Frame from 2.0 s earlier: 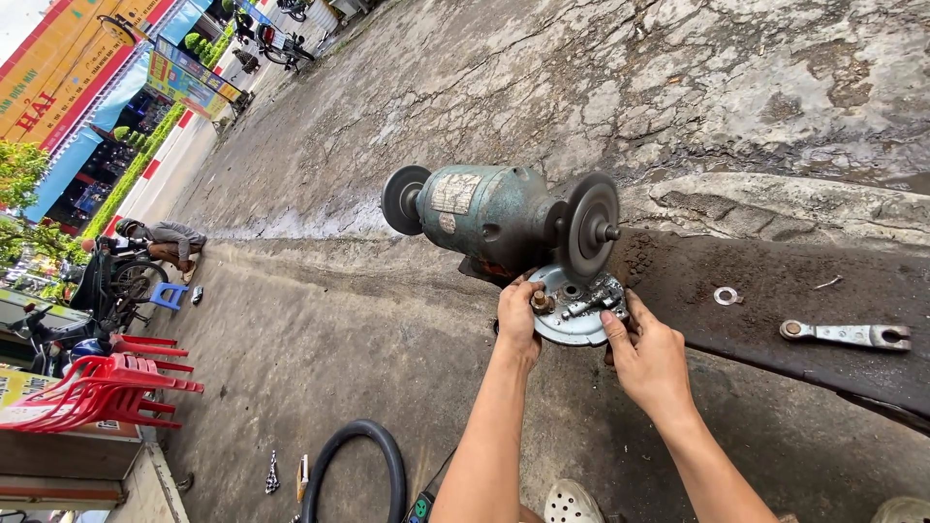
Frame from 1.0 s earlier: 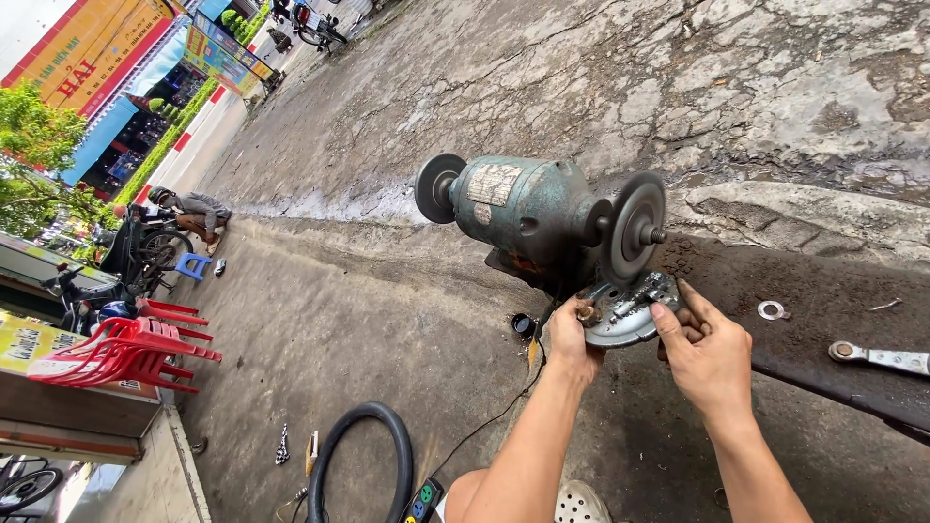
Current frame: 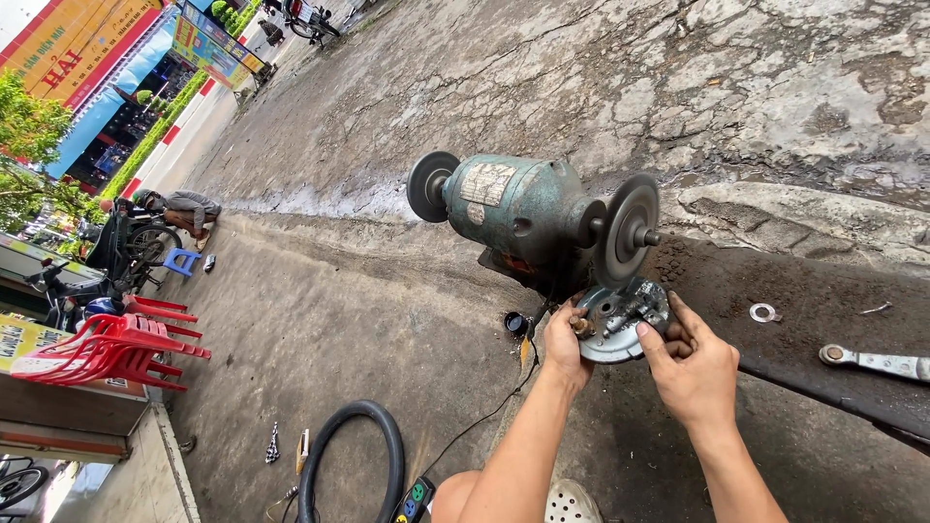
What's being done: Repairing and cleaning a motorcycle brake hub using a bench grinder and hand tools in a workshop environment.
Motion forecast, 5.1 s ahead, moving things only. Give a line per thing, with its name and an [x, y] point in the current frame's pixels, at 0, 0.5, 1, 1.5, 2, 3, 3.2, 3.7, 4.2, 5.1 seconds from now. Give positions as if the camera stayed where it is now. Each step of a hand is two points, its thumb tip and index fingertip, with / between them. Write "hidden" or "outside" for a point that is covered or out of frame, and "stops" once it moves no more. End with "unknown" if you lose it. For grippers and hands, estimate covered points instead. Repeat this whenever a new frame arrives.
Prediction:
round metal brake hub plate: [619, 318] [603, 319] [608, 329] [601, 328] [583, 320] [586, 321] [591, 332] [604, 334] [616, 332] [575, 319]
left hand: [580, 311]/[581, 303] [567, 287]/[568, 278] [584, 294]/[583, 284] [579, 293]/[579, 283] [545, 294]/[545, 296] [545, 295]/[548, 288] [551, 300]/[553, 301] [584, 306]/[584, 296] [603, 301]/[597, 293] [541, 293]/[540, 289]
right hand: [641, 330]/[674, 296] [634, 336]/[659, 304] [637, 351]/[661, 319] [630, 350]/[655, 320] [620, 339]/[637, 314] [624, 335]/[640, 318] [625, 353]/[643, 336] [639, 354]/[658, 343] [645, 357]/[659, 347] [614, 326]/[628, 317]

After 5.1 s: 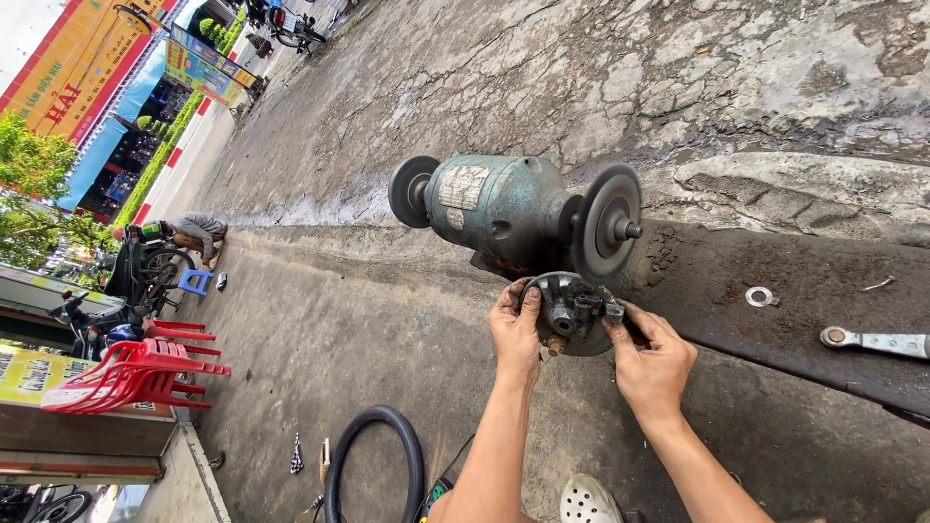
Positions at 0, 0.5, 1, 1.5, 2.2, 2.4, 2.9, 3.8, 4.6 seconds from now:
round metal brake hub plate: [568, 312] [568, 311] [555, 308] [566, 314] [591, 330] [593, 330] [598, 336] [603, 335] [605, 322]
left hand: [533, 288]/[531, 283] [525, 290]/[523, 287] [509, 292]/[510, 286] [523, 295]/[521, 287] [557, 307]/[557, 311] [561, 310]/[560, 315] [579, 328]/[565, 324] [583, 317]/[577, 315] [562, 284]/[557, 290]
right hand: [607, 317]/[621, 306] [602, 314]/[628, 289] [602, 326]/[608, 310] [598, 338]/[600, 323] [621, 339]/[616, 321] [624, 337]/[615, 325] [617, 330]/[613, 322] [621, 337]/[621, 334] [634, 337]/[629, 327]

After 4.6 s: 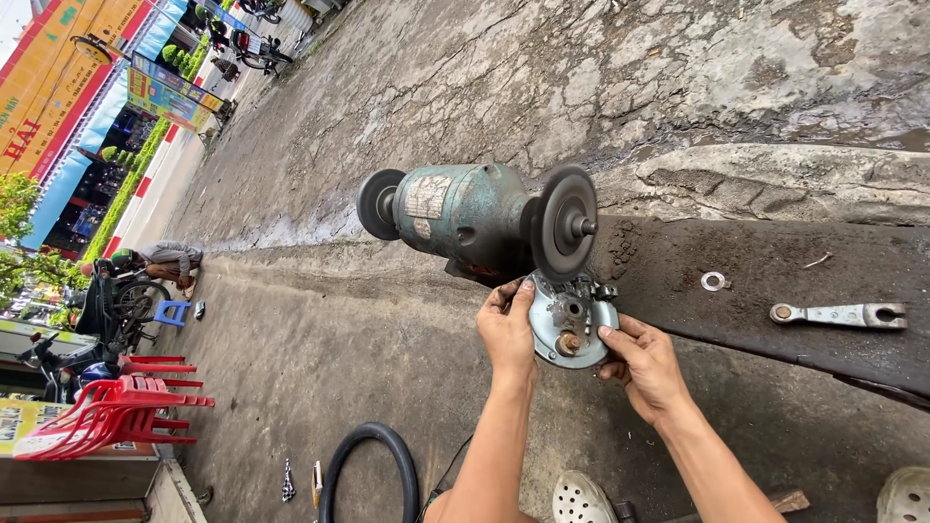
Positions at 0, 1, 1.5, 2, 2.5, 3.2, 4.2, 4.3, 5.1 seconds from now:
round metal brake hub plate: [571, 317] [564, 303] [565, 301] [568, 295] [568, 297] [576, 301] [570, 298] [571, 299] [558, 312]
left hand: [528, 284]/[524, 289] [522, 293]/[525, 281] [531, 289]/[535, 285] [533, 289]/[539, 289] [530, 283]/[530, 283] [533, 272]/[541, 276] [527, 270]/[534, 275] [530, 275]/[540, 276] [512, 276]/[525, 305]
right hand: [599, 329]/[596, 319] [583, 314]/[581, 308] [583, 311]/[579, 299] [582, 300]/[582, 291] [590, 311]/[585, 302] [602, 325]/[593, 315] [596, 322]/[588, 309] [598, 330]/[591, 314] [595, 328]/[585, 324]

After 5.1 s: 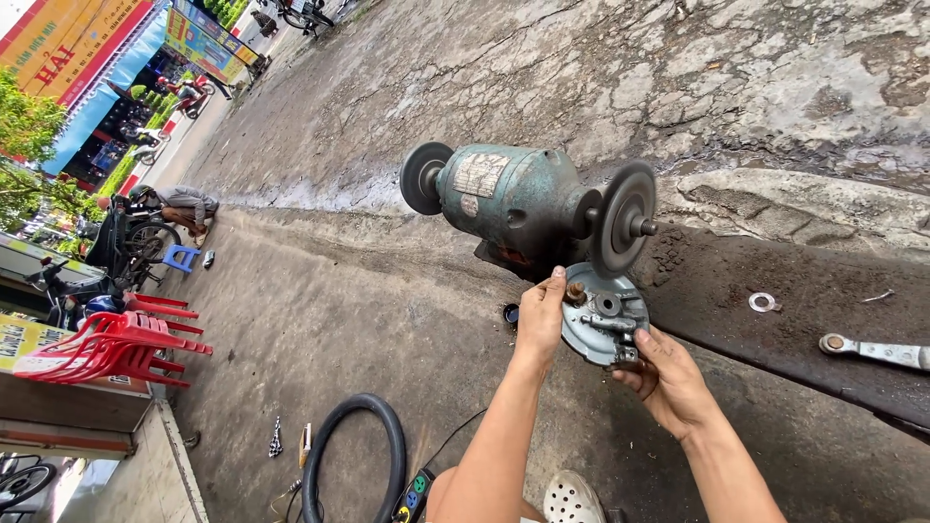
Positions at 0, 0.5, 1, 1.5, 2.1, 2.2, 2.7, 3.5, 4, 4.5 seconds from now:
round metal brake hub plate: [600, 312] [624, 306] [627, 300] [618, 306] [600, 297] [599, 298] [611, 308] [629, 304] [602, 308] [603, 311]
left hand: [561, 268]/[568, 300] [564, 271]/[586, 268] [582, 257]/[600, 280] [577, 256]/[586, 288] [553, 252]/[570, 283] [555, 255]/[573, 287] [554, 267]/[564, 304] [572, 273]/[597, 292] [563, 285]/[586, 263] [573, 297]/[587, 266]
right hand: [636, 334]/[623, 329] [660, 317]/[645, 322] [665, 310]/[646, 319] [654, 318]/[632, 331] [638, 312]/[614, 325] [639, 316]/[615, 327] [648, 325]/[630, 333] [674, 312]/[651, 321] [632, 325]/[616, 311] [630, 324]/[614, 308]

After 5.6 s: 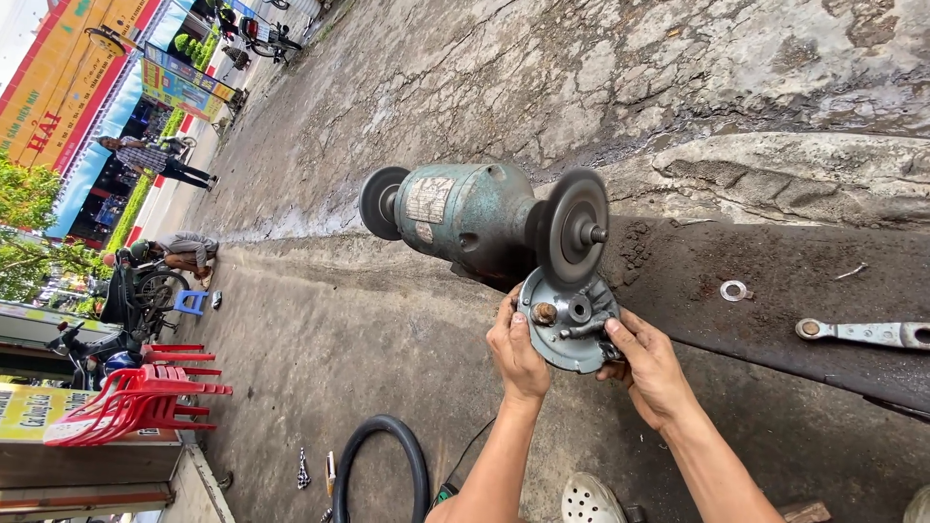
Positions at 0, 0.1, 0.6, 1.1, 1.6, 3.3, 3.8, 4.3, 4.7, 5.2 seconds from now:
round metal brake hub plate: [570, 318] [570, 320] [559, 316] [558, 328] [566, 318] [539, 342] [482, 374] [431, 404] [467, 395] [612, 430]
left hand: [515, 316]/[534, 283] [514, 315]/[535, 285] [505, 315]/[523, 283] [524, 337]/[517, 325] [523, 320]/[521, 314] [513, 320]/[514, 303] unknown
right hand: [609, 323]/[599, 306] [608, 325]/[604, 305] [596, 322]/[582, 303] [593, 316]/[583, 331] [596, 301]/[591, 330] unknown

